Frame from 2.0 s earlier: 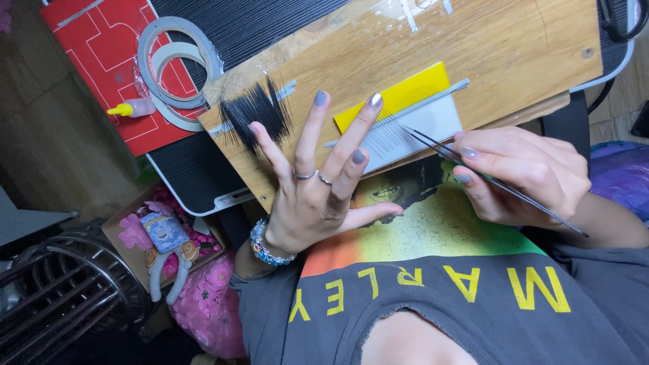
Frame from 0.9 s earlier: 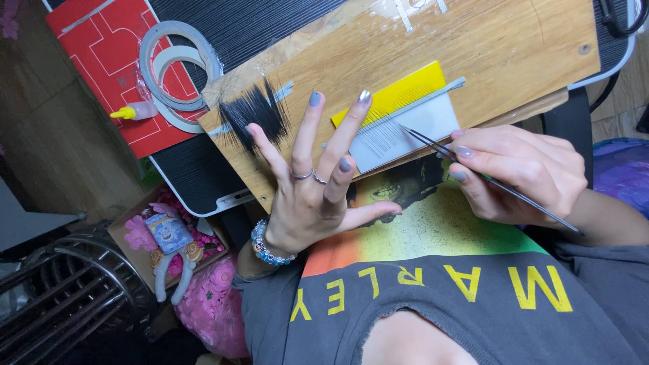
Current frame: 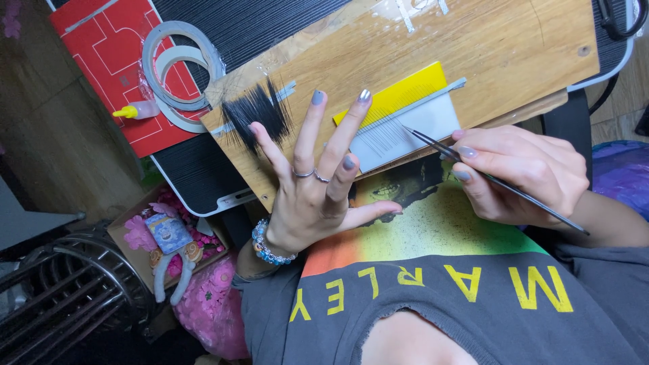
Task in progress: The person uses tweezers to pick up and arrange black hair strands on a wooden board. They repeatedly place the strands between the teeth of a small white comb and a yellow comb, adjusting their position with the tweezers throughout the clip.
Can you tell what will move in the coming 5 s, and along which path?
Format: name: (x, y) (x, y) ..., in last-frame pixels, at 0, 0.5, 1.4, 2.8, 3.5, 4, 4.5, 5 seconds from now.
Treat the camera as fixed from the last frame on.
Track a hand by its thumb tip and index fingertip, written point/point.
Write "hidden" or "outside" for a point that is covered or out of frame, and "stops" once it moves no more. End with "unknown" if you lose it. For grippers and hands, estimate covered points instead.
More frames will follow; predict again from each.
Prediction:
black metal tweezers: (496, 180) (498, 182) (496, 180) (500, 178) (454, 202) (350, 178) (359, 168) (354, 175)
left hand: (419, 207)/(355, 163) (419, 206)/(354, 165) (419, 208)/(357, 165) (418, 205)/(383, 166) (310, 284)/(264, 231) (310, 326)/(284, 275) (306, 318)/(281, 266) (304, 315)/(279, 260)
right hand: (459, 166)/(469, 154) (459, 168)/(467, 154) (454, 163)/(465, 152) (457, 159)/(467, 145) (425, 191)/(434, 175) (327, 165)/(333, 152) (339, 149)/(346, 147) (330, 161)/(337, 153)

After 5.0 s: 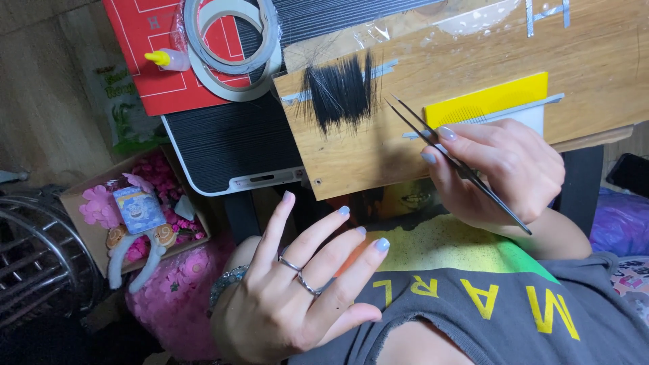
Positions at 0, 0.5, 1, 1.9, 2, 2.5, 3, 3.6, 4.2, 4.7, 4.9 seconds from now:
black metal tweezers: (462, 167) (458, 159) (536, 155) (549, 155) (558, 155) (615, 148) (641, 118) (640, 122) (644, 186) (583, 218) (578, 217)
left hand: (395, 313)/(380, 249) (392, 313)/(377, 245) (397, 304)/(377, 241) (405, 262)/(392, 197) (407, 264)/(395, 201) (406, 264)/(394, 204) (408, 262)/(397, 198) (407, 260)/(396, 200) (414, 263)/(407, 199) (421, 233)/(445, 171) (419, 232)/(446, 167)
right hand: (434, 149)/(445, 142) (434, 135)/(443, 134) (511, 135)/(530, 129) (518, 136)/(538, 130) (527, 134)/(550, 128) (591, 120)/(605, 118) (625, 81)/(630, 86) (619, 84)/(626, 90) (625, 166)/(638, 160) (552, 206)/(554, 186) (545, 208)/(547, 188)

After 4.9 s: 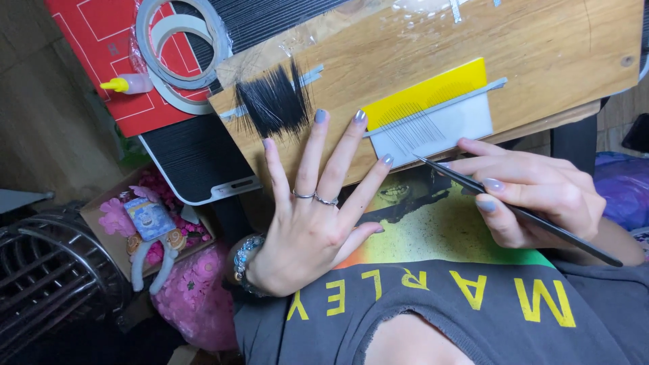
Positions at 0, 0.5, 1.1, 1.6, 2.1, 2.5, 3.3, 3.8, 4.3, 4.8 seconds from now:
black metal tweezers: (518, 210) (508, 208) (506, 205) (504, 203) (507, 203) (508, 202) (519, 201) (379, 176) (371, 171) (451, 190)
left hand: (380, 229)/(390, 164) (378, 230)/(389, 163) (378, 229)/(391, 161) (381, 229)/(383, 159) (387, 225)/(372, 145) (408, 249)/(387, 132) (386, 255)/(328, 171) (297, 305)/(229, 248) (301, 301)/(237, 242) (310, 289)/(250, 237)
right hand: (488, 201)/(485, 181) (471, 197)/(475, 178) (465, 192)/(472, 176) (462, 189)/(471, 174) (465, 189)/(475, 173) (467, 191)/(474, 175) (489, 197)/(514, 174) (357, 162)/(364, 154) (354, 155)/(359, 151) (423, 171)/(435, 164)

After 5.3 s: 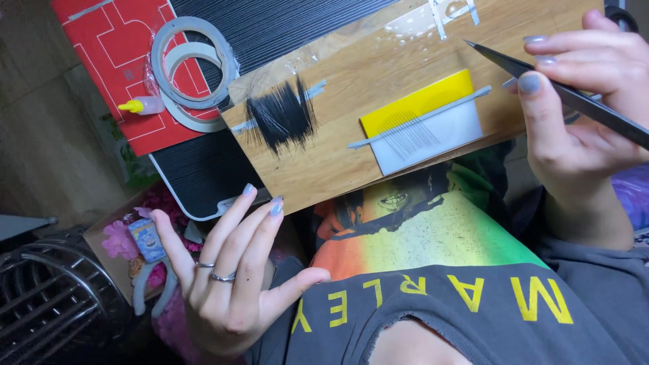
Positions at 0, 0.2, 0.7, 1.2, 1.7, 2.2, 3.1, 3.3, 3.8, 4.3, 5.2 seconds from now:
black metal tweezers: (561, 92) (563, 84) (556, 140) (518, 192) (510, 193) stops
left hand: (334, 264)/(282, 218) (337, 263)/(287, 212) (352, 247)/(312, 194) (410, 174)/(376, 134) (405, 165)/(371, 131) (405, 166)/(373, 130) (404, 166)/(373, 130) (405, 166)/(373, 130) (404, 167)/(374, 130) (404, 165)/(372, 140) (405, 166)/(376, 138)
right hand: (535, 69)/(548, 75) (530, 60)/(546, 68) (547, 130)/(551, 127) (484, 186)/(482, 170) (468, 184)/(473, 174) stops

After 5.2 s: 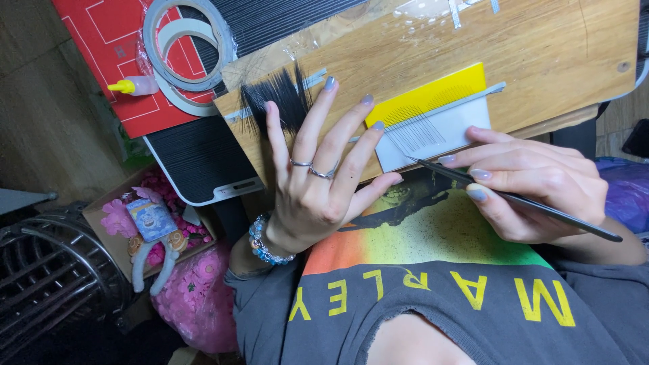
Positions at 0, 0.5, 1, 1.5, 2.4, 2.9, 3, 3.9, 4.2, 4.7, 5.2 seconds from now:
black metal tweezers: (516, 199) (516, 198) (522, 202) (437, 218) (388, 186) (386, 187) (382, 184) (387, 182) (400, 184) (534, 198) (565, 185)
left hand: (406, 164)/(376, 132) (412, 172)/(382, 140) (415, 182)/(375, 130) (319, 236)/(254, 209) (285, 280)/(221, 248) (285, 276)/(226, 245) (285, 275)/(228, 245) (286, 274)/(225, 242) (282, 272)/(227, 242) (288, 269)/(238, 239) (310, 263)/(266, 234)
right hand: (471, 184)/(476, 173) (475, 186)/(475, 170) (483, 194)/(481, 174) (408, 207)/(421, 194) (370, 172)/(372, 170) (365, 174)/(372, 172) (363, 171)/(367, 169) (366, 162)/(370, 162) (380, 160)/(385, 169) (520, 189)/(534, 186) (532, 165)/(538, 155)

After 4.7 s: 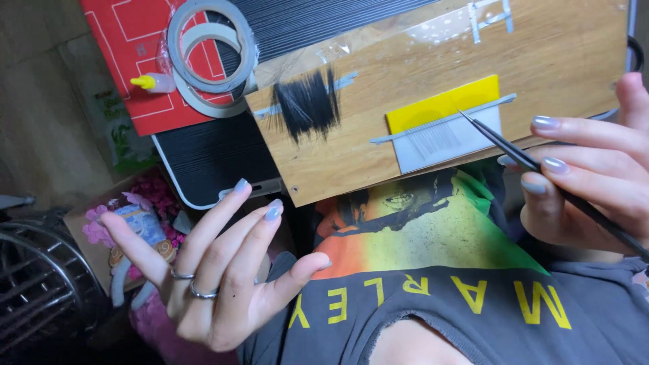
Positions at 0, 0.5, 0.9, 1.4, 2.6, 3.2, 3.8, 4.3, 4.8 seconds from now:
black metal tweezers: (558, 188) (580, 180) (584, 140) (608, 166) (521, 220) (515, 218) stops
left hand: (330, 250)/(280, 220) (352, 244)/(306, 217) (353, 246)/(308, 211) (362, 235)/(317, 206) (426, 175)/(398, 138) (426, 173)/(398, 139) (424, 174)/(397, 143) (423, 175)/(406, 152) (424, 174)/(414, 143)
right hand: (544, 180)/(558, 177) (549, 162)/(553, 154) (555, 111)/(564, 117) (572, 137)/(586, 142) (492, 213)/(499, 198) (489, 213)/(492, 194) stops

